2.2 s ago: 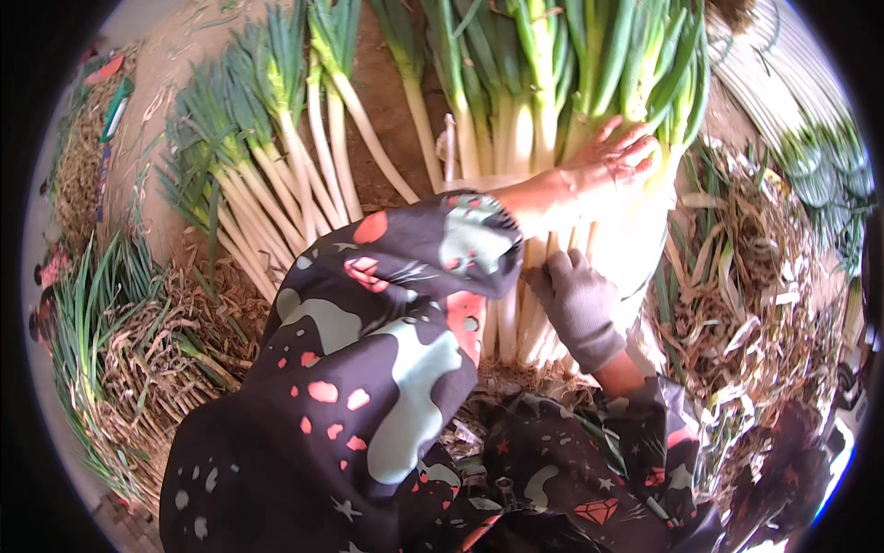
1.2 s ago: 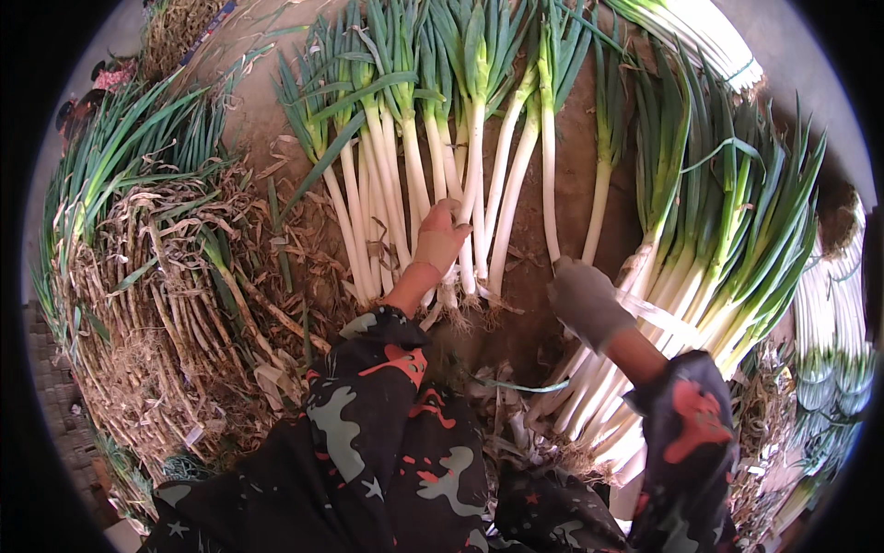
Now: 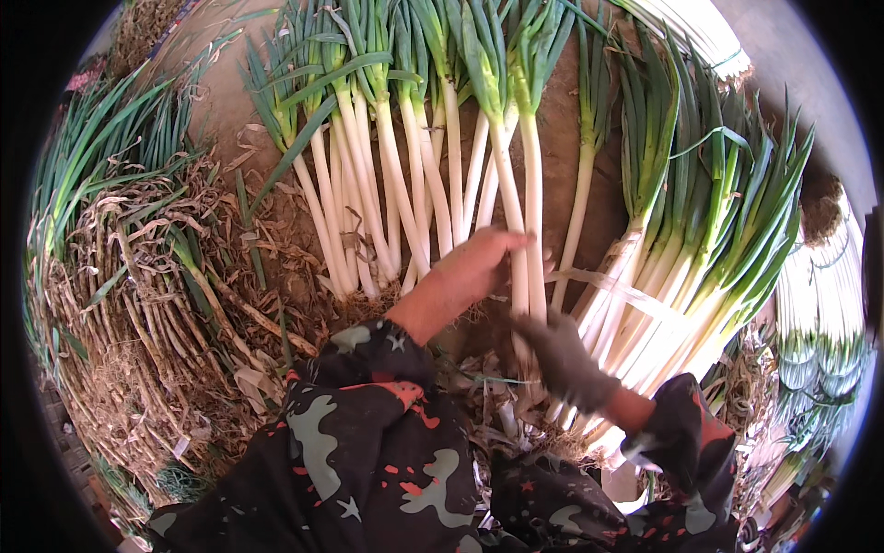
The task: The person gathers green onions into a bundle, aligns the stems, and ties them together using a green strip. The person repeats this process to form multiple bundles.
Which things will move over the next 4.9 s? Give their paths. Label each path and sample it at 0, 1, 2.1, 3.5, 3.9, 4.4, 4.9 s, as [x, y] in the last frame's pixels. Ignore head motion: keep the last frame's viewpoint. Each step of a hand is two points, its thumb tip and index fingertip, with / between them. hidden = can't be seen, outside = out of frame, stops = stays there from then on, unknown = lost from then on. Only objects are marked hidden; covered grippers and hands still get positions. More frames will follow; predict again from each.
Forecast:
pair of green onions: [517, 155] [705, 283] [664, 246] [657, 229] stops
single green onion: [587, 159] [587, 159] [587, 159] [587, 159] [587, 159] [586, 159] [731, 146]
left hand: [530, 229]/[536, 231] [616, 298]/[627, 265] [651, 291]/[677, 249] [653, 316]/[662, 260] unknown
right hand: [511, 321]/[508, 331] [644, 424]/[608, 425] [553, 406]/[565, 405] [558, 391]/[568, 399] [606, 279]/[604, 283] [567, 213]/[577, 216] [714, 203]/[696, 197]

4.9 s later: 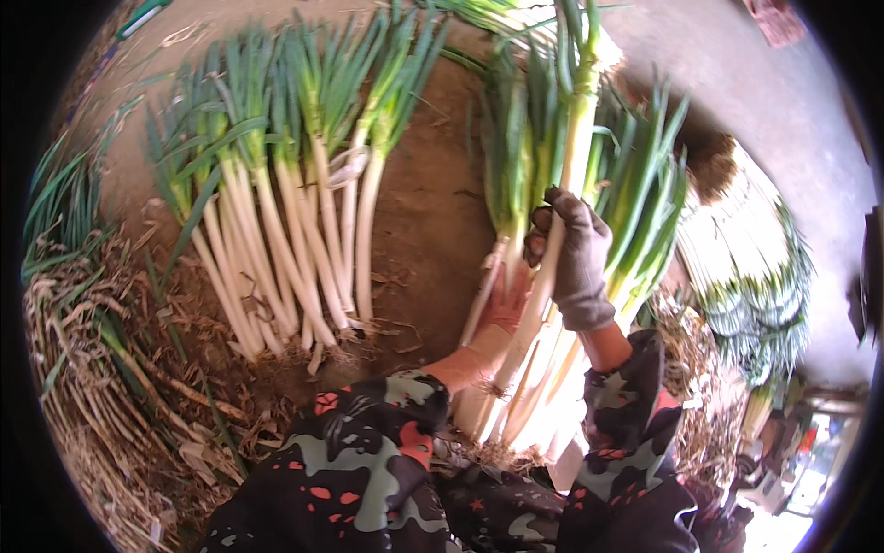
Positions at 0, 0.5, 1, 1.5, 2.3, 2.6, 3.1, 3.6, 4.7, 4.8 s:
single green onion: [580, 138] [597, 257] [560, 266] [561, 265] [563, 251] stops
thick green onion: [376, 166] [376, 166] [376, 166] [376, 166] [376, 166] [379, 162] [389, 136] [618, 199] [581, 269] [581, 270]
right hand: [566, 196]/[549, 196] [561, 311]/[557, 321] [532, 331]/[536, 331] [508, 379]/[522, 391] [471, 307]/[478, 309] [366, 283]/[380, 282] [387, 227]/[387, 237] [565, 398]/[588, 356] [519, 403]/[527, 405] [520, 401]/[527, 404]

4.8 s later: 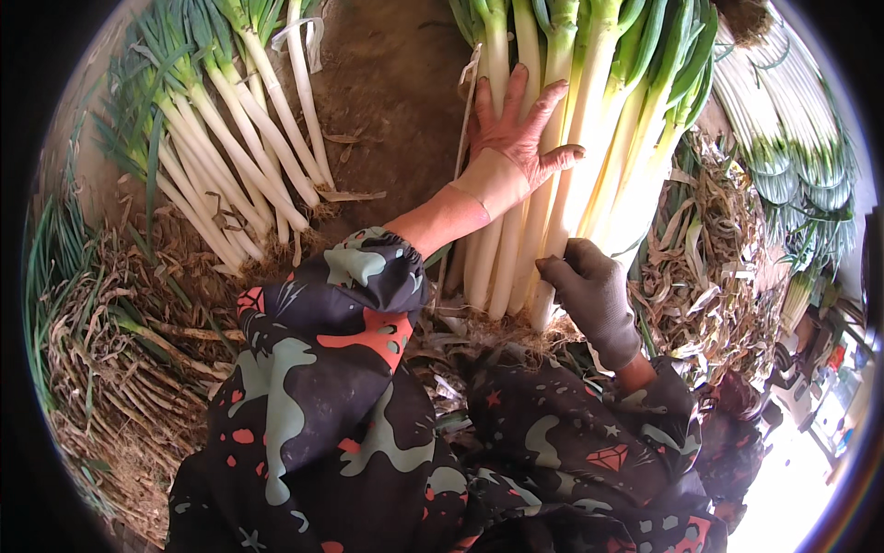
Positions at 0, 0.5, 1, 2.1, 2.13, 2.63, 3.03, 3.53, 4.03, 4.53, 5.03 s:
pair of green onions, one bent: [274, 44] [274, 44] [274, 44] [265, 34] [263, 32] [292, 49] hidden [606, 68] [597, 73] stops
pale strip of dry onion skin: [307, 36] [307, 36] hidden [292, 39] [288, 38] [295, 39] outside outside outside outside outside
left hand: [583, 165]/[563, 88] [586, 188]/[567, 86] [575, 183]/[564, 90] [578, 165]/[579, 107] [578, 166]/[579, 107] [578, 174]/[578, 119] [589, 189]/[576, 92] [568, 186]/[552, 90] stops
right hand: [539, 260]/[550, 262] [547, 248]/[548, 254] [538, 260]/[551, 265] [277, 150]/[290, 151] [274, 147]/[287, 150] [413, 134]/[400, 135] [721, 149]/[674, 120] [579, 257]/[575, 245] [631, 39]/[644, 26] [733, 31]/[725, 25] unknown

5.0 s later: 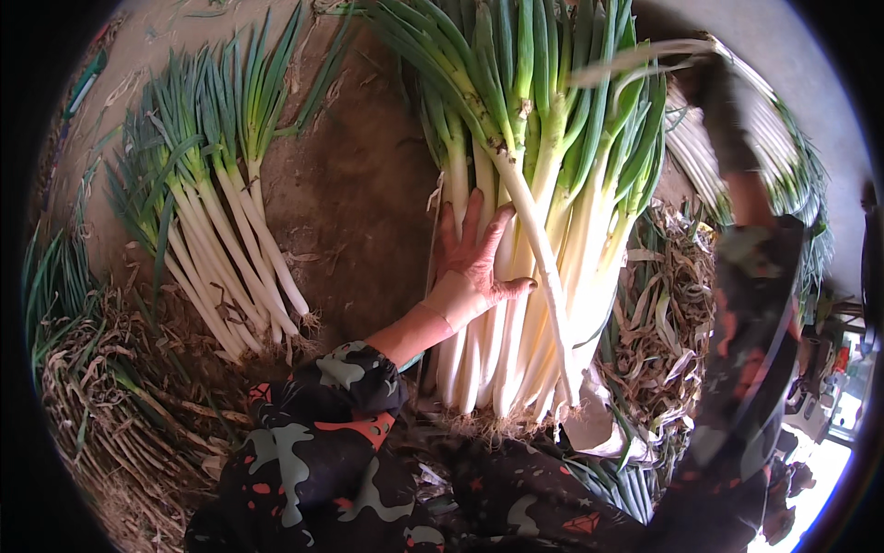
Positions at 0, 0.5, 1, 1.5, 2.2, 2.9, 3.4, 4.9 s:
pair of green onions, one bent: [546, 182] [542, 193] [573, 178] [461, 189] [571, 187] [560, 204] stops
left hand: [525, 289]/[506, 206] [526, 288]/[511, 204] [528, 290]/[508, 207] [526, 273]/[505, 205] [532, 287]/[517, 201] [531, 291]/[508, 200] [537, 257]/[509, 182] [570, 254]/[591, 199]
right hand: [709, 56]/[692, 59] [529, 300]/[558, 262] [604, 309]/[617, 283] [486, 251]/[481, 262] [552, 236]/[546, 245] [580, 314]/[581, 309] [548, 338]/[547, 327] [525, 388]/[515, 395]

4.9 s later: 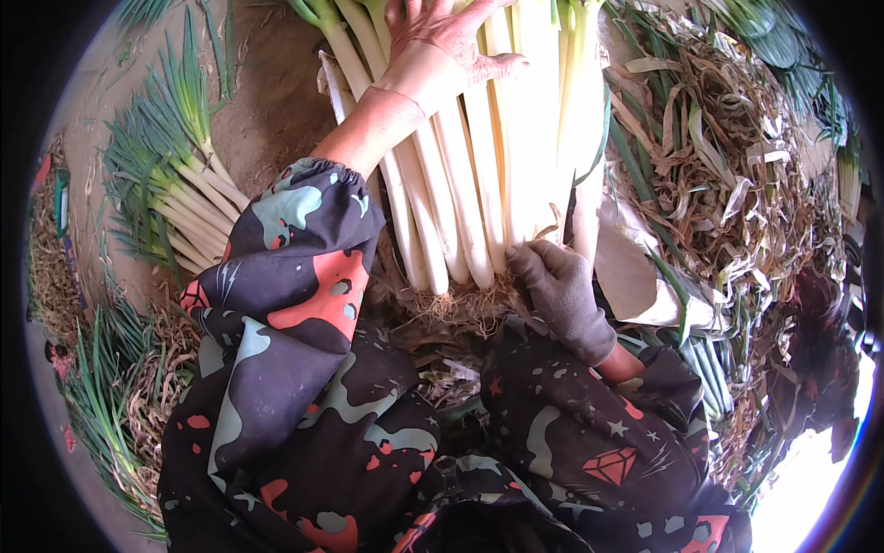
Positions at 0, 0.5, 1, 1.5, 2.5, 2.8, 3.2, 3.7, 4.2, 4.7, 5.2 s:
pair of green onions, one bent: [508, 69] [508, 69] [508, 69] [511, 36] [471, 19] outside [469, 5] [473, 36] [470, 52] stops
left hand: [518, 66]/outside [512, 64]/outside [525, 60]/outside [507, 24]/outside outside outside outside outside [503, 1]/outside [502, 11]/outside outside
right hand: [513, 249]/[511, 259] [736, 175]/[693, 161] [521, 265]/[527, 268] [520, 230]/[536, 219] [514, 185]/[536, 180] [524, 183]/[536, 176] [501, 208]/[533, 187] [509, 208]/[533, 180] [515, 208]/[530, 180] [513, 242]/[524, 232] [525, 254]/[545, 246]

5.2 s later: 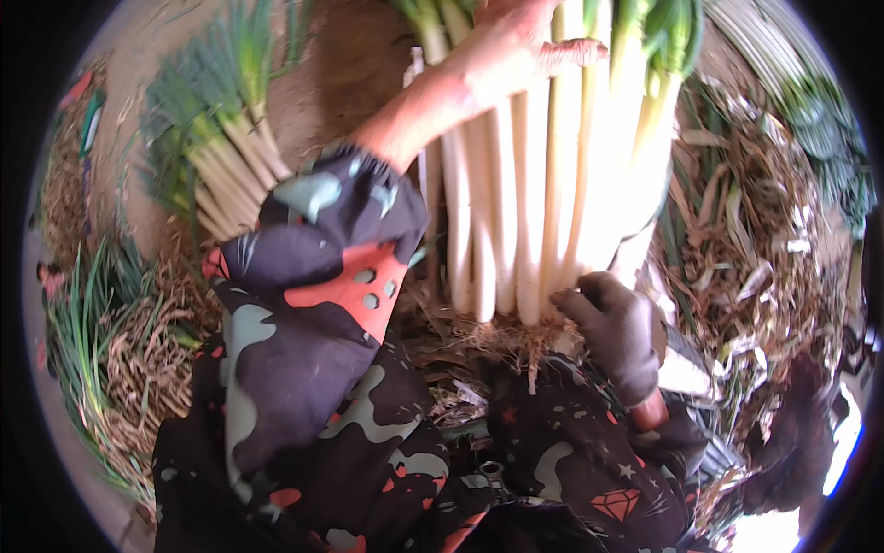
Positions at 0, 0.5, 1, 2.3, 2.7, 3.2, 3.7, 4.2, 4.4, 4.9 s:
bunch of three green onions: hidden [233, 141] [236, 140] [212, 202] [229, 50] [671, 88] [682, 110] [652, 136] [646, 142] [641, 145]
left hand: [582, 43]/outside [298, 200]/[263, 193] [303, 185]/[307, 192] [236, 144]/[281, 119] unknown
right hand: [565, 298]/[583, 294] [481, 301]/[482, 290] [314, 196]/[331, 196] [460, 422]/[485, 360] [499, 394]/[504, 341] [598, 303]/[581, 294] [603, 298]/[577, 295] [589, 299]/[616, 272] [578, 283]/[609, 252] [563, 289]/[615, 254]

